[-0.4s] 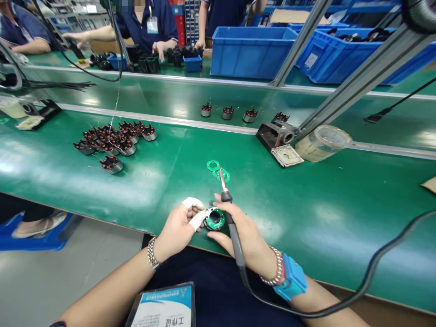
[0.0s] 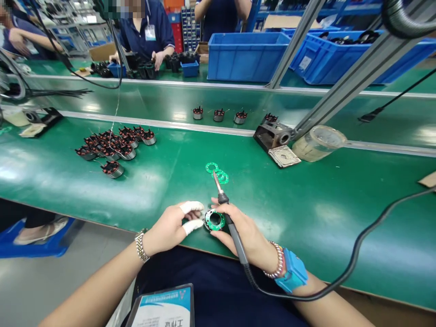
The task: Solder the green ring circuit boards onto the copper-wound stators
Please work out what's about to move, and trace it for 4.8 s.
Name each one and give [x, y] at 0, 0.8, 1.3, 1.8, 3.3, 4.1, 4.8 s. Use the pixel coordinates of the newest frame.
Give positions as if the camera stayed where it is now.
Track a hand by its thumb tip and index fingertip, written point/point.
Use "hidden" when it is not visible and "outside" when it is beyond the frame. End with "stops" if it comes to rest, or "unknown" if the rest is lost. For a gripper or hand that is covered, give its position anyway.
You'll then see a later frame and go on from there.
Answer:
soldering iron: [232, 229] [232, 228] [248, 226] [240, 229] [241, 230] [246, 200] [252, 228]
copper-wound stator with green ring board: [215, 221] [216, 220] [227, 223] [223, 219] [217, 222] [196, 142] [196, 142]
copper-wound stator: [148, 137] [148, 137] [148, 137] [148, 137] [148, 137] [149, 135] [195, 210]
green ring circuit board: [223, 178] [223, 178] [223, 178] [223, 178] [223, 178] [234, 190] [237, 217]
left hand: [204, 219]/[206, 211] [204, 233]/[213, 215] [212, 229]/[219, 223] [211, 219]/[213, 219] [217, 235]/[215, 204] [155, 136]/[151, 129] [169, 203]/[173, 191]
right hand: [215, 229]/[214, 212] [217, 227]/[215, 212] [226, 230]/[227, 209] [221, 226]/[225, 208] [221, 230]/[225, 208] [236, 194]/[230, 182] [245, 221]/[233, 209]

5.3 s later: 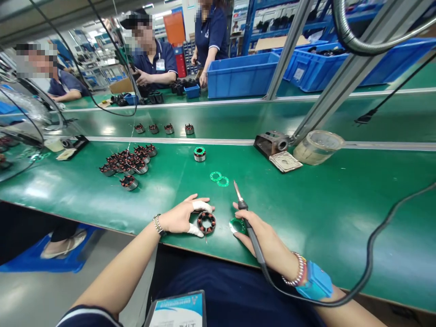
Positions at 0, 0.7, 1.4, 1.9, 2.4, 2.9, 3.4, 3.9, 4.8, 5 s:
soldering iron: [251, 233] [251, 243] [282, 253] [277, 252] [277, 253] [283, 249] [284, 244] [282, 232] [268, 224] [264, 223]
copper-wound stator: [206, 223] [213, 231] [211, 227] [211, 227] [210, 227] [211, 226] [211, 227] [222, 225] stops
green ring circuit board: [238, 226] [233, 229] [234, 230] [234, 230] [234, 230] [234, 230] [234, 230] [248, 227] [243, 221] [243, 215]
left hand: [206, 236]/[215, 212] [217, 236]/[216, 214] [215, 238]/[222, 215] [216, 237]/[222, 215] [215, 237]/[222, 215] [214, 237]/[222, 216] [215, 237]/[222, 216] [230, 239]/[225, 212] stops
right hand: [239, 229]/[234, 216] [237, 231]/[231, 227] [264, 243]/[256, 239] [260, 244]/[252, 242] [260, 245]/[251, 242] [268, 242]/[259, 234] [260, 230]/[257, 225] [260, 221]/[260, 210] [244, 228]/[250, 208] [239, 218]/[245, 201]

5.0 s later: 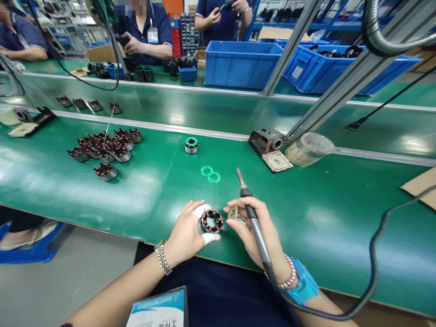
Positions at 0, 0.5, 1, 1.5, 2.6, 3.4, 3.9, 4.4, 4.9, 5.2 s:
soldering iron: [255, 226] [236, 230] [233, 232] [232, 233] [233, 234] [243, 236] [244, 232] [254, 247] [241, 238] [256, 242]
copper-wound stator: [211, 222] [210, 223] [212, 223] [211, 223] [211, 222] [211, 222] [211, 222] [211, 223] [217, 231] [217, 232]
green ring circuit board: [233, 214] [215, 222] [215, 221] [214, 221] [214, 220] [212, 220] [212, 219] [212, 220] [217, 227] [218, 228]
left hand: [217, 234]/[213, 210] [212, 231]/[216, 210] [210, 230]/[213, 207] [210, 230]/[213, 206] [211, 230]/[212, 205] [216, 231]/[214, 208] [215, 231]/[213, 208] [217, 228]/[213, 207] [206, 227]/[210, 219] [211, 218]/[206, 222]
right hand: [229, 219]/[238, 200] [210, 230]/[215, 207] [211, 226]/[212, 212] [210, 229]/[212, 212] [209, 229]/[210, 211] [223, 229]/[222, 211] [222, 228]/[222, 209] [234, 235]/[234, 225] [219, 238]/[221, 216] [230, 234]/[233, 220]

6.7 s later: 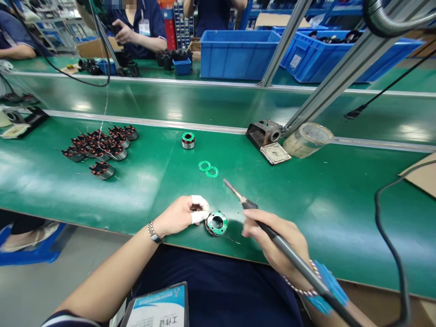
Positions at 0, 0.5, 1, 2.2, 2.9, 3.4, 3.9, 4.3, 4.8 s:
soldering iron: [274, 236] [245, 233] [235, 235] [274, 245] [243, 232] [244, 241] [235, 236] [257, 243] [269, 262]
left hand: [208, 215]/[206, 216] [214, 238]/[215, 235] [213, 220]/[209, 223] [213, 220]/[208, 221] [208, 216]/[207, 217] [217, 229]/[212, 233] [216, 228]/[212, 228] [213, 220]/[209, 226] [211, 220]/[208, 223]
right hand: [246, 223]/[239, 214] [223, 229]/[220, 213] [220, 219]/[211, 215] [248, 234]/[237, 233] [225, 226]/[212, 217] [222, 230]/[220, 214] [217, 221]/[209, 218] [232, 226]/[228, 223] [251, 249]/[236, 243]

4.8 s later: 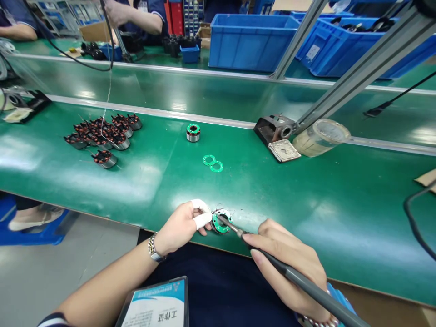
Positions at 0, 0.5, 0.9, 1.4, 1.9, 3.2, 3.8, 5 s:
soldering iron: [276, 263] [275, 262] [248, 234] [241, 234] [241, 233] [249, 233] [251, 235] [312, 181]
copper-wound stator: [221, 222] [221, 222] [221, 221] [221, 220] [221, 219] [222, 222] [224, 221] [191, 142]
green ring circuit board: [222, 220] [222, 220] [222, 220] [222, 218] [222, 218] [224, 220] [226, 219] [191, 140]
left hand: [214, 214]/[211, 218] [215, 214]/[211, 218] [215, 214]/[211, 214] [200, 216]/[209, 218] [207, 222]/[214, 217] [208, 230]/[221, 215] [206, 220]/[216, 217] [196, 150]/[204, 124]
right hand: [256, 248]/[242, 240] [259, 248]/[244, 241] [221, 234]/[230, 211] [221, 228]/[223, 211] [221, 228]/[224, 211] [227, 229]/[230, 210] [229, 228]/[229, 210] [286, 172]/[296, 159]

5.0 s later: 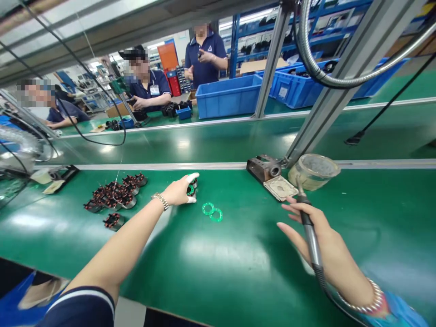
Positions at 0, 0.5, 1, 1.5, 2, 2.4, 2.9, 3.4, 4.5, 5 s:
soldering iron: [309, 232] [321, 196] [245, 231] [226, 229] [240, 281] [230, 279] [253, 299] [260, 314] outside outside
copper-wound stator with green ring board: [193, 183] [196, 137] [150, 172] stops
copper-wound stator: [191, 190] [198, 138] [151, 178] stops
green ring circuit board: [190, 189] [198, 136] [149, 175] stops
copper-wound stator: [114, 222] [114, 222] [114, 222] [114, 222] [185, 258] [191, 264] [193, 269] [199, 279] [207, 280] [210, 279]
green ring circuit board: [216, 214] [216, 214] [216, 214] [213, 213] [217, 264] [223, 262] [236, 281] [236, 290] [236, 286] [236, 286]
left hand: [195, 200]/[199, 174] [198, 153]/[195, 136] [178, 174]/[175, 155] [118, 227]/[114, 217] [182, 273]/[184, 257] [181, 287]/[179, 248] [194, 290]/[202, 251] [208, 298]/[199, 259] [213, 291]/[214, 266] [214, 291]/[218, 266]
right hand: [279, 222]/[287, 206] [305, 184]/[309, 184] [232, 226]/[228, 216] [219, 218]/[210, 216] [225, 269]/[214, 272] [219, 273]/[214, 255] [241, 290]/[227, 278] [239, 304]/[231, 289] [270, 323]/[258, 304] [271, 314]/[260, 307]

